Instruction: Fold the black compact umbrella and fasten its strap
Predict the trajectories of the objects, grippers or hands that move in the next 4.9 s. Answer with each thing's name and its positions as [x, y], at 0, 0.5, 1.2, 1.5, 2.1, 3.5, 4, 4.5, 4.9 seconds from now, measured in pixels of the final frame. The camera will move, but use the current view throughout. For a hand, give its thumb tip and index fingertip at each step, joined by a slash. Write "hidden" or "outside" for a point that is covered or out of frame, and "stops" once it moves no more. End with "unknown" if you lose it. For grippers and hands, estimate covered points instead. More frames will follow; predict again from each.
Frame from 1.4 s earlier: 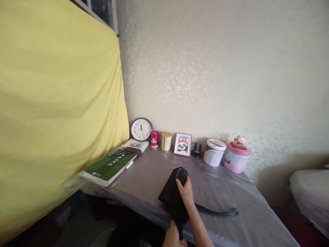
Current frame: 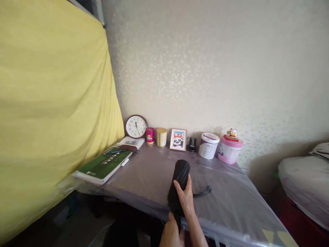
black compact umbrella: [178, 189] [181, 189] [183, 191] [184, 192] [182, 195] [179, 194] [175, 193] [173, 189] [173, 190]
left hand: [182, 228]/[176, 214] [185, 230]/[185, 223] [179, 234]/[175, 214] [182, 236]/[175, 211] [184, 238]/[174, 208] [179, 208]/[166, 190] [171, 207]/[170, 187] [169, 202]/[169, 185] [168, 206]/[172, 190]
right hand: [178, 181]/[189, 174] [183, 180]/[186, 175] [184, 180]/[187, 175] [186, 181]/[187, 177] [184, 182]/[185, 178] [181, 181]/[183, 179] [177, 183]/[179, 177] [181, 197]/[180, 199] [176, 182]/[175, 185]

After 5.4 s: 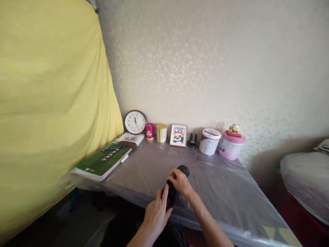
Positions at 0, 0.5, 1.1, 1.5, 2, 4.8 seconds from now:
black compact umbrella: [172, 189] [171, 189] [172, 188] [173, 189] [168, 185] [172, 177]
left hand: [167, 207]/[167, 186] [157, 216]/[168, 190] [153, 216]/[167, 191] [154, 214]/[165, 190] [155, 198]/[152, 184] [170, 201]/[170, 193]
right hand: [170, 176]/[170, 175] [173, 179]/[168, 174] [180, 184]/[178, 183] [200, 193]/[196, 192] [206, 194]/[202, 194] [190, 187]/[191, 190]

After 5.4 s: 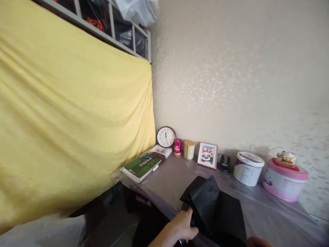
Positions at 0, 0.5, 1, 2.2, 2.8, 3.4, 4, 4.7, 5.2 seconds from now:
black compact umbrella: [211, 209] [214, 212] [216, 216] [216, 219] [213, 217] [215, 218] [216, 219] [211, 212] [209, 211]
left hand: [196, 233]/[197, 209] [198, 232]/[194, 209] [192, 241]/[197, 210] outside/[199, 216] [200, 239]/[202, 209] [196, 236]/[198, 210] [197, 237]/[196, 211] [199, 234]/[194, 210] [197, 233]/[195, 212]

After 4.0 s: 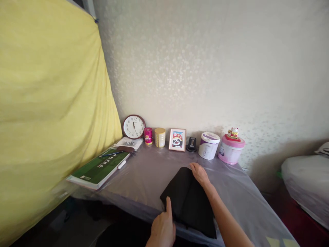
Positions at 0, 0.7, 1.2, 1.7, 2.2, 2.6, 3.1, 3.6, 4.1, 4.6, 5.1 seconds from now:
black compact umbrella: [185, 198] [181, 193] [179, 193] [179, 194] [179, 191] [178, 192] [181, 193] [181, 193] [179, 194] [177, 192] [177, 191]
left hand: [169, 223]/[167, 197] [170, 220]/[166, 197] [168, 219]/[167, 199] [170, 218]/[169, 199] [170, 221]/[177, 197] [168, 223]/[176, 194] [165, 224]/[174, 193] [165, 223]/[174, 194] [167, 222]/[171, 196] [170, 218]/[169, 199] [171, 222]/[177, 198]
right hand: [191, 165]/[189, 166] [199, 192]/[198, 189] [172, 178]/[172, 173] [168, 181]/[166, 181] [169, 191]/[164, 192] [171, 176]/[168, 177] [186, 164]/[184, 165] [201, 194]/[202, 192] [179, 176]/[178, 171] [169, 181]/[170, 176] [166, 188]/[162, 189]

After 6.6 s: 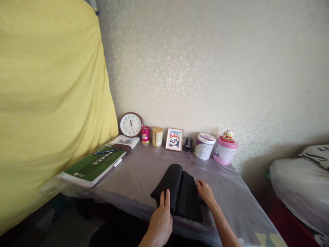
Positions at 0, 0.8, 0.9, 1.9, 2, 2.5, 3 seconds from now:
black compact umbrella: [176, 191] [173, 190] [174, 190] [170, 189] [170, 188] [171, 189] [172, 190]
left hand: [166, 216]/[168, 190] [165, 213]/[164, 189] [165, 213]/[165, 189] [163, 220]/[173, 193] [162, 220]/[172, 193] [161, 222]/[170, 191] [160, 223]/[169, 190]
right hand: [197, 181]/[195, 182] [191, 175]/[187, 174] [185, 171]/[182, 169] [163, 178]/[159, 177] [163, 180]/[159, 181] [169, 172]/[165, 170] [177, 163]/[175, 164]

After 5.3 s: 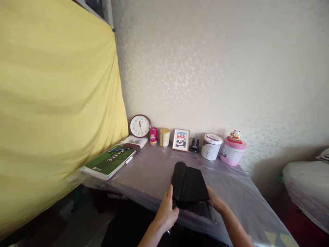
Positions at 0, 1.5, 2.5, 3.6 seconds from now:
left hand: [177, 208]/[171, 185] [176, 212]/[180, 188] [174, 219]/[179, 186] [172, 215]/[176, 185]
right hand: [198, 191]/[193, 188] [172, 171]/[170, 174] [176, 164]/[173, 167] [198, 180]/[198, 180]

